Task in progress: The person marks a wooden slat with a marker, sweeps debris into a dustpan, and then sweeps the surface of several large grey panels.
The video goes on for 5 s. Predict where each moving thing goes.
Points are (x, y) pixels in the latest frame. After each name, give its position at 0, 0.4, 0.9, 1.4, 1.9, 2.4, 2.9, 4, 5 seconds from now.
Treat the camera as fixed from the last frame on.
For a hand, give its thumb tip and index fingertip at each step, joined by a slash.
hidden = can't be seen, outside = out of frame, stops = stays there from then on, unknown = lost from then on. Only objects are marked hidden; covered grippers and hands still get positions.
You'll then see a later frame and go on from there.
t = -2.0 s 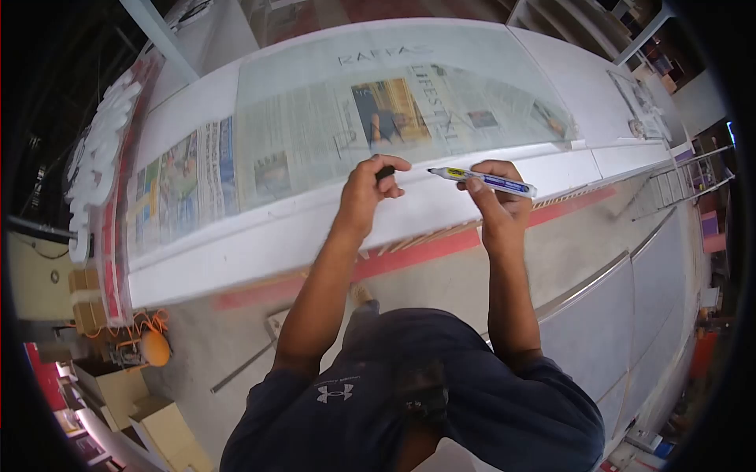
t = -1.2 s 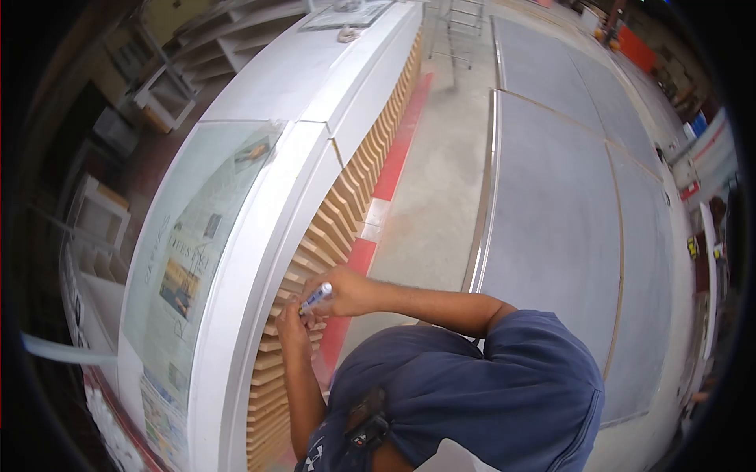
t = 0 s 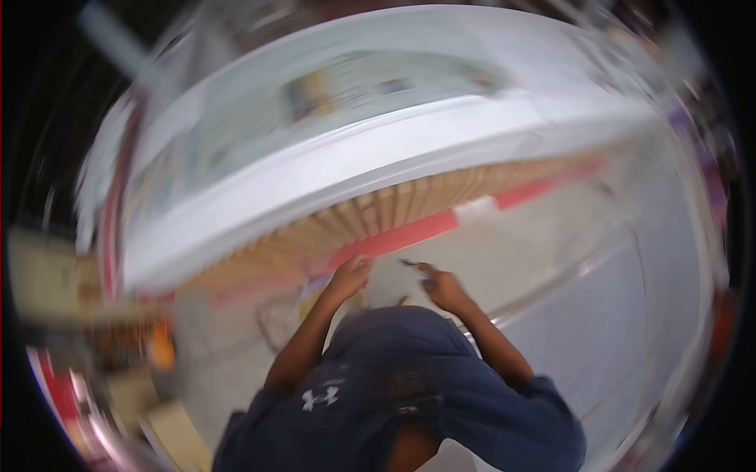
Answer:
long-handled metal dustpan: (278, 323) (278, 323) (278, 323) (269, 329) (277, 326) (281, 329) (287, 343) (287, 346) (293, 340)
yellow-handled broom: (310, 283) (310, 283) (310, 283) (310, 283) (310, 283) (310, 283) (310, 283) (309, 284) (369, 292)
left hand: (371, 264)/(370, 266) (317, 361)/(322, 368) (254, 361)/(256, 363) (193, 359)/(192, 363) (223, 362)/(226, 363) (235, 381)/(237, 380) (268, 403)/(268, 407) (256, 398)/(258, 398) (271, 420)/(272, 421)

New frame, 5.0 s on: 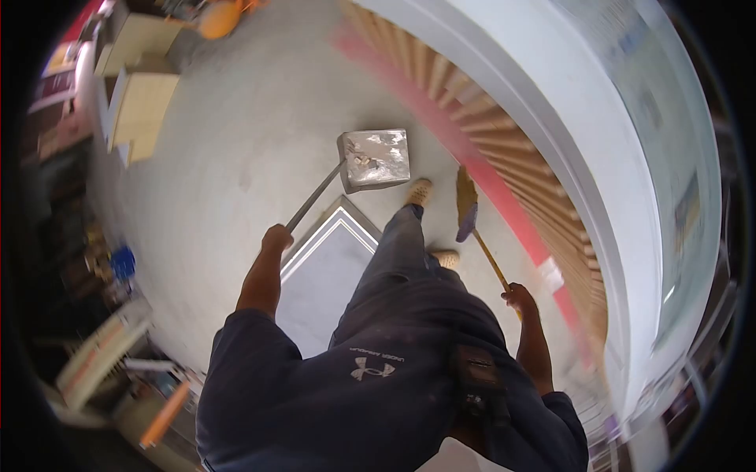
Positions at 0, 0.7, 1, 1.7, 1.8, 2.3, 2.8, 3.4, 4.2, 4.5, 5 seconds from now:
long-handled metal dustpan: (372, 160) (422, 189) (416, 220) (438, 215) (441, 212) (459, 208) (474, 209) (481, 218) (504, 213) (503, 223) (506, 266)
yellow-handled broom: (475, 232) (441, 286) (378, 306) (298, 207) (298, 192) (411, 239) (333, 88) (363, 144) (406, 162) (387, 117) (385, 208)
left hand: (286, 240)/(284, 237) (256, 225)/(246, 221) (260, 213)/(251, 207) (401, 95)/(399, 86) (414, 98)/(413, 90) (467, 121)/(468, 118) (508, 152)/(508, 149) (515, 162)/(515, 159) (503, 164)/(505, 162) (506, 174)/(506, 172) (522, 220)/(522, 218)
right hand: (503, 296)/(508, 296) (415, 342)/(414, 342) (318, 356)/(321, 350) (255, 186)/(255, 187) (259, 160)/(258, 160) (381, 201)/(378, 197) (343, 78)/(348, 76) (383, 139)/(384, 137) (400, 128)/(401, 127) (385, 118)/(387, 118) (391, 209)/(393, 207)

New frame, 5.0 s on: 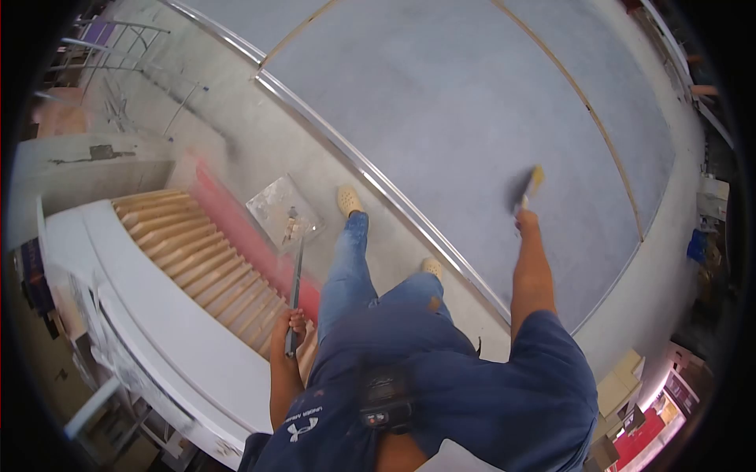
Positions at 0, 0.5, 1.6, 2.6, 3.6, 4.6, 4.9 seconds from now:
long-handled metal dustpan: (285, 216) (262, 190) (249, 178) (254, 158) (281, 150) stops
yellow-handled broom: (527, 196) (264, 117) (292, 63) (416, 86) (539, 217) (552, 32) (649, 121)
left hand: (296, 308)/(296, 312) (239, 258)/(234, 264) (199, 209)/(195, 212) (186, 164)/(182, 168) (201, 118)/(206, 124) outside/(296, 2) outside
right hand: (522, 209)/(520, 212) (326, 134)/(327, 129) (304, 86)/(306, 89) (394, 98)/(391, 103) (507, 232)/(504, 237) (564, 64)/(561, 69) (620, 111)/(614, 113)

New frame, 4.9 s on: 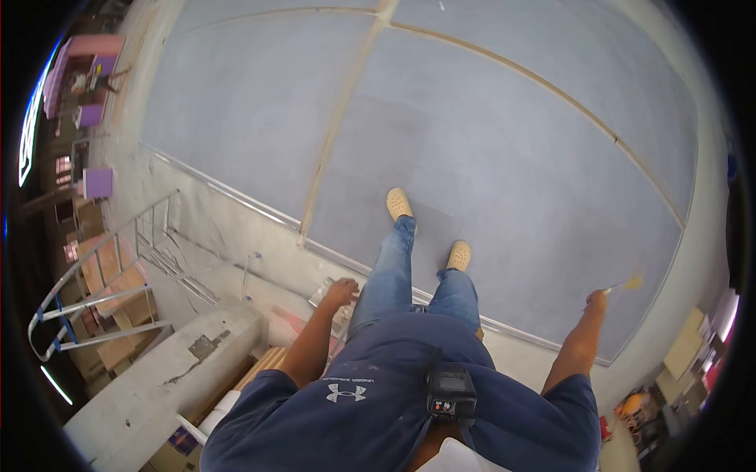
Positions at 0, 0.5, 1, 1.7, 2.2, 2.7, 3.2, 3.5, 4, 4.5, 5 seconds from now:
yellow-handled broom: (614, 288) (382, 105) (353, 92) (648, 278) (594, 63) (427, 12) (557, 6) outside outside outside outside
left hand: (353, 287)/(354, 283) (299, 255)/(302, 256) (325, 222)/(327, 222) (469, 122)/(458, 125) (455, 128)/(444, 131) (401, 98)/(398, 107) (344, 24)/(345, 33) (358, 30)/(359, 41) (390, 3)/(388, 15) outside outside
right hand: (593, 282)/(589, 284) (393, 142)/(396, 147) (384, 117)/(386, 123) (623, 260)/(620, 264) (599, 100)/(597, 106) (476, 52)/(474, 53) (549, 35)/(549, 39) outside outside (585, 11)/(586, 12) outside

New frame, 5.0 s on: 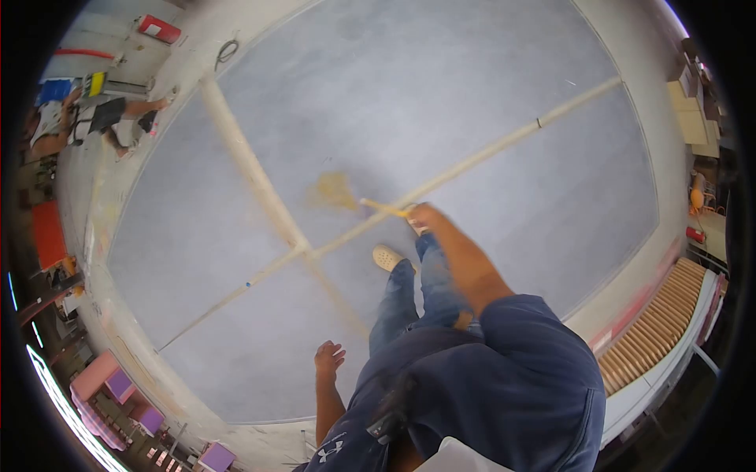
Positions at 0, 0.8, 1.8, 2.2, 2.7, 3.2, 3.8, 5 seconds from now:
yellow-handled broom: (369, 203) (340, 160) (264, 46) (189, 143) outside (195, 46) outside outside
left hand: (330, 351)/(331, 349) (320, 323)/(323, 321) (214, 255)/(223, 257) (193, 233)/(202, 237) (187, 140)/(195, 147) (180, 131)/(188, 138) (153, 123)/(159, 128) (174, 70)/(179, 77)
right hand: (407, 222)/(408, 224) (411, 195)/(411, 192) (297, 73)/(306, 70) (217, 137)/(223, 137) (360, 1)/(364, 2) (224, 38)/(229, 40) outside outside

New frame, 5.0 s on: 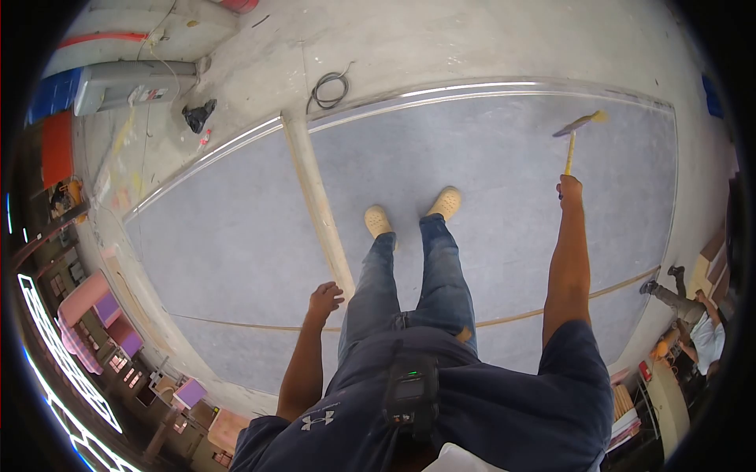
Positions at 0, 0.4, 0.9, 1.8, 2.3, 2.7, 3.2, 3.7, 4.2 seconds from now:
yellow-handled broom: (572, 142) (352, 145) (557, 116) (308, 122) (595, 119) (531, 316) (604, 210) (576, 234) (583, 82)
left hand: (335, 289)/(336, 285) (342, 291)/(342, 287) (326, 255)/(327, 254) (278, 226)/(281, 229) (311, 181)/(310, 182) (411, 158)/(402, 156) (479, 155)/(464, 149) (498, 86)/(487, 88) (470, 7)/(459, 13)
right hand: (557, 174)/(555, 179) (411, 189)/(409, 194) (553, 150)/(551, 154) (355, 150)/(357, 154) (578, 173)/(572, 180) (508, 324)/(505, 324) (582, 222)/(576, 223) (545, 270)/(541, 270) (560, 85)/(558, 83)

